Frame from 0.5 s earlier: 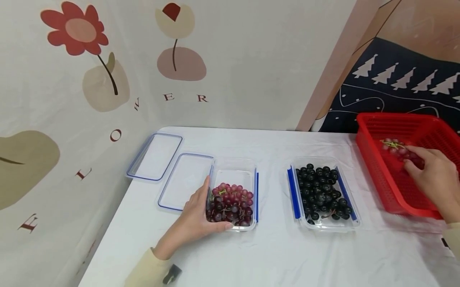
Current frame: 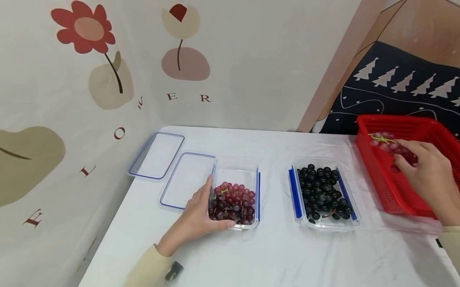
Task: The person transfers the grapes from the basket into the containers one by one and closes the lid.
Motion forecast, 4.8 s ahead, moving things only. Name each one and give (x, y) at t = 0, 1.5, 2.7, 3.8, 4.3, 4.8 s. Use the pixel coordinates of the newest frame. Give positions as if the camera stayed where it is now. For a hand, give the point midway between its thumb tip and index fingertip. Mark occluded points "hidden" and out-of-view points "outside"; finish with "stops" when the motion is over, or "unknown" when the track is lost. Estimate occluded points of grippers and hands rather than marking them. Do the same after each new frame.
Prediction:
small bunch of red grapes: (392, 146) (283, 155) (230, 169) (228, 174) (231, 173) (234, 174)
right hand: (397, 149) (283, 157) (229, 171) (234, 177) (234, 185) (237, 200)

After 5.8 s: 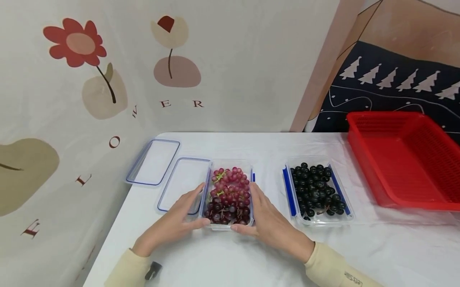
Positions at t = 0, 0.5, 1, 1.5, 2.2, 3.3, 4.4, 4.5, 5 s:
clear lid with blue rim: (185, 186) (185, 186) (185, 186) (183, 187) (180, 192) (176, 186) (204, 186) (205, 187) (214, 183)
left hand: (198, 201) (175, 188) (158, 190) (156, 190) (153, 190) (147, 183) (175, 182) (176, 182) (185, 179)

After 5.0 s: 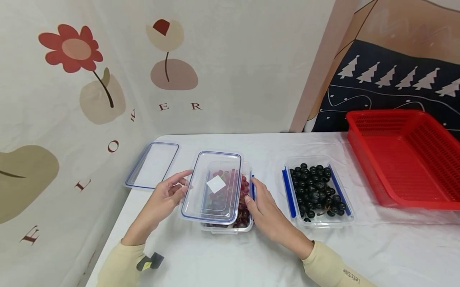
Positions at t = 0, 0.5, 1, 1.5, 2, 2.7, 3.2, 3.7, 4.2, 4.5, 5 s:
clear lid with blue rim: (213, 186) (218, 187) (222, 187) (224, 179) (223, 171) (220, 171) (219, 185) (223, 189) (226, 192) stops
left hand: (183, 182) (188, 183) (192, 182) (190, 175) (190, 179) (189, 179) (185, 178) (195, 185) (199, 189) stops

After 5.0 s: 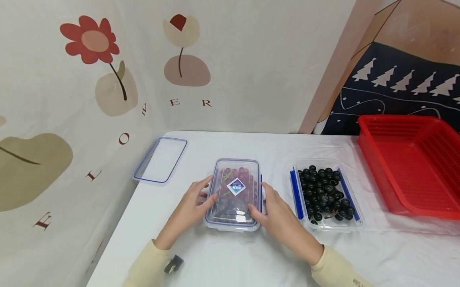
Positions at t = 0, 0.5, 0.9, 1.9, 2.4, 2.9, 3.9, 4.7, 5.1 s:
left hand: (207, 187) (208, 189) (208, 188) (188, 176) (159, 162) (148, 159) (139, 163) (136, 162) (140, 163)

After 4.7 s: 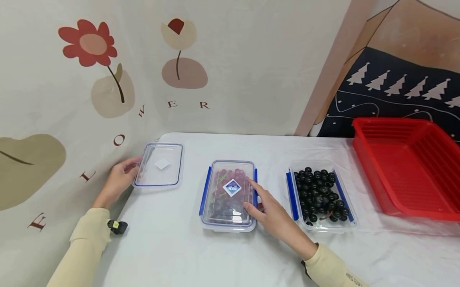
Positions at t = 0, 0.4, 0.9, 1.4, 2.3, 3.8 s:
clear lid with blue rim: (160, 165) (164, 165) (177, 160) (194, 162) (228, 177) (256, 169)
left hand: (133, 164) (137, 165) (148, 160) (165, 162) (198, 173) (220, 174)
right hand: (239, 192) (240, 192) (240, 191) (242, 189) (251, 177) (278, 178)

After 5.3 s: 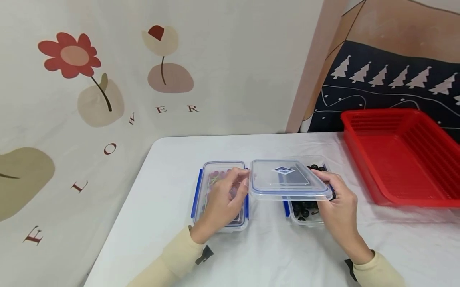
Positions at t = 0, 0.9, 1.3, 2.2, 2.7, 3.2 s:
clear lid with blue rim: (287, 177) (311, 186) (313, 187) (313, 187) (313, 187) hidden
left hand: (244, 178) (276, 187) (286, 193) (287, 190) (283, 189) unknown
right hand: (307, 178) (336, 183) (332, 188) (328, 187) (332, 185) unknown

